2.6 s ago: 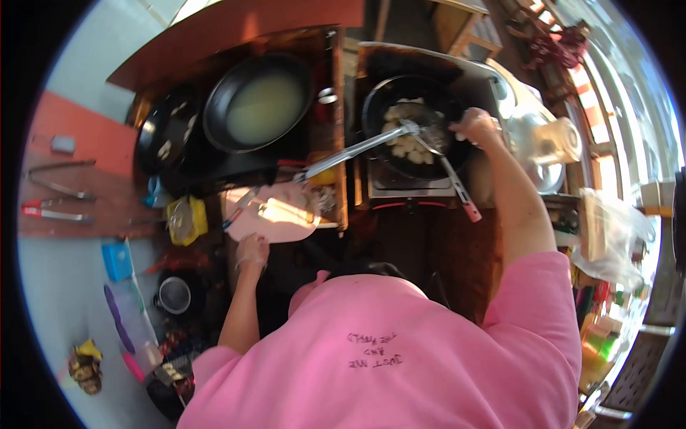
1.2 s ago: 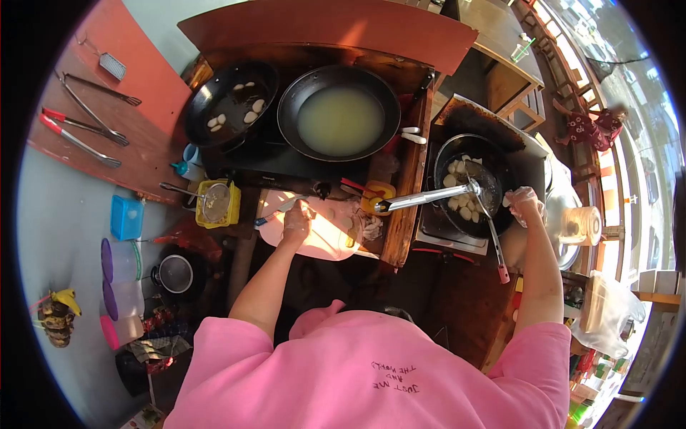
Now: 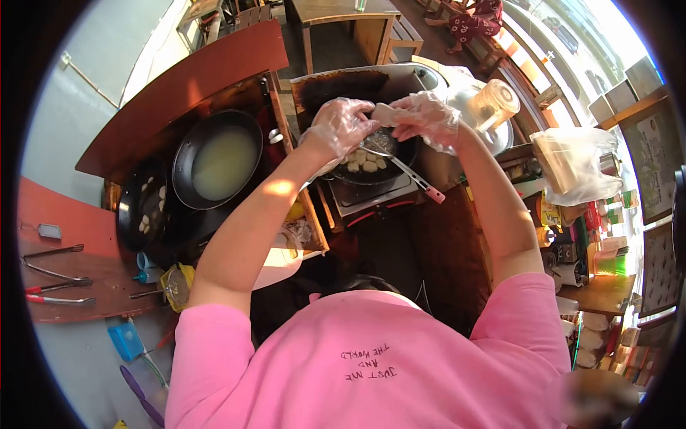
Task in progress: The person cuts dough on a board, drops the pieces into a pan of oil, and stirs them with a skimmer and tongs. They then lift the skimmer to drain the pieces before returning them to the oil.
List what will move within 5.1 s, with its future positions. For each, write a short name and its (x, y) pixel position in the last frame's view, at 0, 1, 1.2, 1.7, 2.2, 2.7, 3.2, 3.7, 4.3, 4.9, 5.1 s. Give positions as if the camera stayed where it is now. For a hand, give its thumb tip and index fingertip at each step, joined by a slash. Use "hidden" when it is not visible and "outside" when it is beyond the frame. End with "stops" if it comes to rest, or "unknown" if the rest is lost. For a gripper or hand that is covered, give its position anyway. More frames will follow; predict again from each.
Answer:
handful of white dough pieces: hidden hidden hidden (254, 248) (240, 258) (280, 158) (386, 118) (390, 120) (377, 102) (381, 99) hidden
left hand: (375, 122)/(371, 112) (301, 147)/(297, 136) (224, 225)/(223, 222) (262, 246)/(259, 245) (234, 252)/(232, 249) (296, 160)/(293, 150) (396, 122)/(385, 113) (395, 116)/(392, 112) (379, 101)/(382, 101) (375, 100)/(384, 98) (372, 96)/(384, 91)
right hand: (391, 110)/(386, 112) (418, 141)/(414, 147) (383, 234)/(388, 241) (346, 255)/(352, 263) (333, 256)/(338, 257) (358, 253)/(359, 256) (421, 259)/(417, 264) (437, 265)/(431, 269) (426, 269)/(421, 271) (428, 276)/(425, 279) (424, 270)/(421, 274)

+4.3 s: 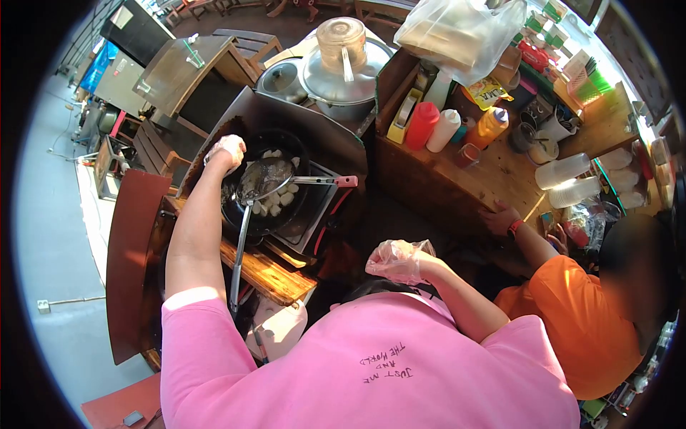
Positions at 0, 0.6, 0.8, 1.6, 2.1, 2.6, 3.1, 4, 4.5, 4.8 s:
handful of white dough pieces: hidden hidden hidden hidden hidden hidden (262, 321) (275, 315) (208, 280) (227, 206)
left hand: (238, 150)/(243, 146) (234, 154)/(241, 142) (230, 152)/(236, 137) (257, 189)/(265, 176) (241, 213)/(232, 204) (237, 349)/(236, 349) (267, 305)/(254, 313) (271, 305)/(272, 305) (212, 273)/(206, 276) (233, 203)/(219, 207)
right hand: (370, 268)/(375, 267) (381, 269)/(387, 270) (373, 267)/(380, 267) (262, 192)/(264, 190) (278, 187)/(281, 178) (281, 198)/(287, 195) (308, 247)/(314, 242) (325, 271)/(332, 270) (342, 264)/(344, 262) (370, 252)/(374, 252)

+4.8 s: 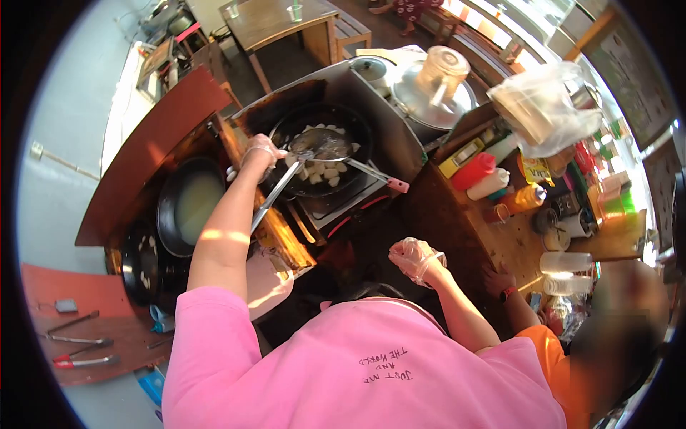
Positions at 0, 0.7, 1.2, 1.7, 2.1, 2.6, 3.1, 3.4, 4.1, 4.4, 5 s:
long steel mesh skimmer: (295, 168) (295, 168) (295, 168) (295, 168) (296, 173) (323, 168) (329, 183) (317, 193) (318, 193) (352, 170) (369, 158)
steel spoon with pink handle: (364, 168) (364, 168) (364, 168) (364, 168) (364, 168) (364, 168) (357, 159) (314, 137) (293, 109) (254, 129) (256, 161)
handful of white dough pieces: (275, 152) (333, 118) (308, 109) (290, 135) hidden hidden hidden hidden hidden hidden hidden
left hand: (283, 152)/(267, 149) (338, 119)/(332, 114) (307, 112)/(312, 110) (293, 121)/(285, 115) (262, 230)/(249, 216) (350, 198)/(350, 189) (409, 176)/(408, 174) (351, 89)/(344, 87) (274, 116)/(278, 111) (237, 134)/(239, 130) (234, 151)/(233, 155)
right hand: (395, 254)/(396, 256) (426, 258)/(426, 262) (430, 267)/(430, 270) (408, 263)/(408, 264) (313, 258)/(312, 266) (319, 233)/(313, 244) (349, 248)/(344, 252) (344, 247)/(345, 255) (342, 246)/(344, 251) (371, 226)/(372, 240) (370, 209)/(372, 224)

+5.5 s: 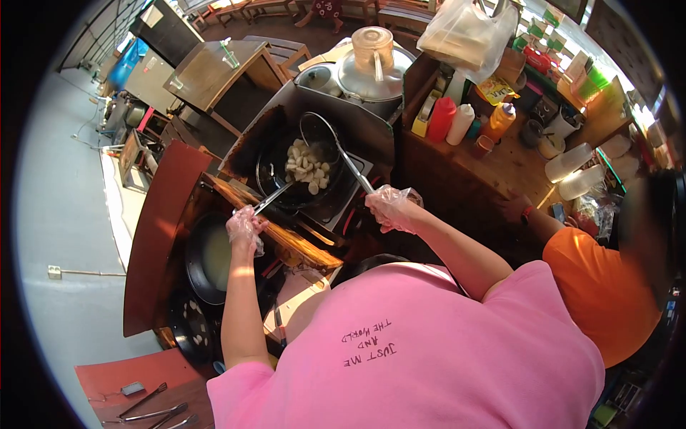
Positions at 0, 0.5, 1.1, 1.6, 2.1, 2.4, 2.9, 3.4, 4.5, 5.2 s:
long steel mesh skimmer: (343, 153) (340, 144) (330, 139) (335, 135) (322, 144) (322, 145) (326, 140) (334, 146) (314, 156) (311, 153)
steel spoon with pink handle: (274, 195) (269, 184) (290, 182) (285, 193) (282, 186) (262, 199) (263, 187) (265, 201) (274, 195) (271, 202)
left hand: (252, 202)/(254, 206) (248, 199)/(249, 195) (284, 205)/(284, 200) (277, 220)/(277, 207) (278, 210)/(278, 209) (245, 226)/(248, 213) (249, 214)/(253, 208) (255, 226)/(255, 215) (268, 215)/(268, 211) (270, 226)/(269, 217)
right hand: (366, 197)/(371, 204) (376, 185)/(379, 190) (367, 180)/(374, 186) (371, 180)/(379, 188) (355, 190)/(362, 191) (354, 191)/(361, 191) (363, 188)/(372, 195) (368, 191)/(378, 200) (355, 195)/(362, 199) (342, 193)/(351, 198)

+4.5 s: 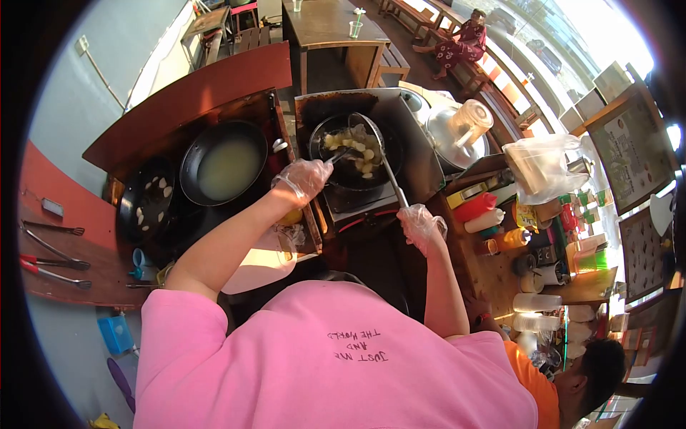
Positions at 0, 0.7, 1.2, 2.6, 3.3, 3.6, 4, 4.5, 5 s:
long steel mesh skimmer: (384, 158) (379, 153) (395, 146) (398, 160) (404, 159) (406, 163) (399, 160) (400, 164) (404, 157)
steel spoon with pink handle: (336, 158) (331, 161) (332, 149) (326, 156) (350, 162) (348, 173) (347, 155) (353, 174) (348, 150)
left hand: (323, 169)/(323, 165) (320, 178)/(323, 170) (326, 160)/(328, 155) (306, 166)/(309, 158) (330, 179)/(333, 174) (324, 189)/(329, 186) (319, 173)/(320, 170) (333, 188)/(336, 184) (325, 169)/(332, 163)
right hand: (399, 210)/(401, 216) (386, 201)/(389, 210) (405, 199)/(407, 209) (406, 210)/(405, 221) (407, 208)/(406, 218) (404, 214)/(404, 220) (403, 211)/(403, 219) (402, 215)/(404, 224) (403, 209)/(406, 219)

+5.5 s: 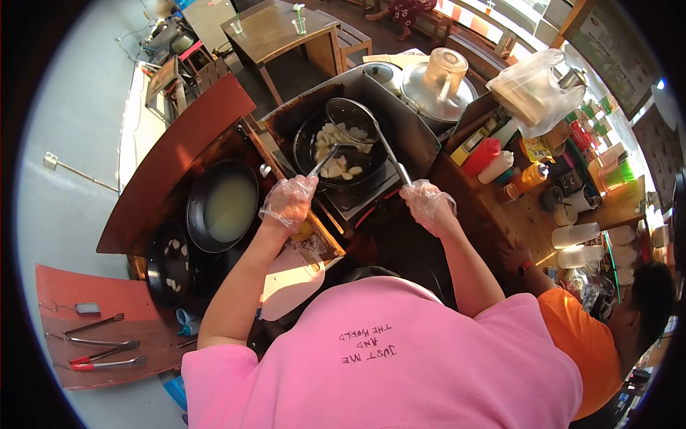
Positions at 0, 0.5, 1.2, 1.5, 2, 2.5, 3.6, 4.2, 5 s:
long steel mesh skimmer: (381, 134) (374, 141) (382, 130) (381, 130) (381, 131) (391, 131) (386, 148) (395, 143) (401, 142)
steel spoon with pink handle: (323, 162) (327, 165) (324, 139) (332, 154) (308, 163) (297, 133) (323, 163) (326, 158) (331, 163)
left hand: (304, 190)/(313, 177) (316, 188)/(317, 184) (309, 161)/(313, 153) (318, 174)/(321, 170) (288, 181)/(297, 172) (281, 147)/(279, 144) (310, 173)/(305, 179) (306, 171)/(294, 177) (314, 181)/(307, 179)
right hand: (406, 192)/(407, 199) (400, 189)/(404, 201) (396, 180)/(402, 192) (398, 181)/(399, 187) (396, 182)/(398, 185) (407, 183)/(411, 189) (409, 203)/(409, 204) (414, 186)/(410, 194) (420, 192)/(422, 200)

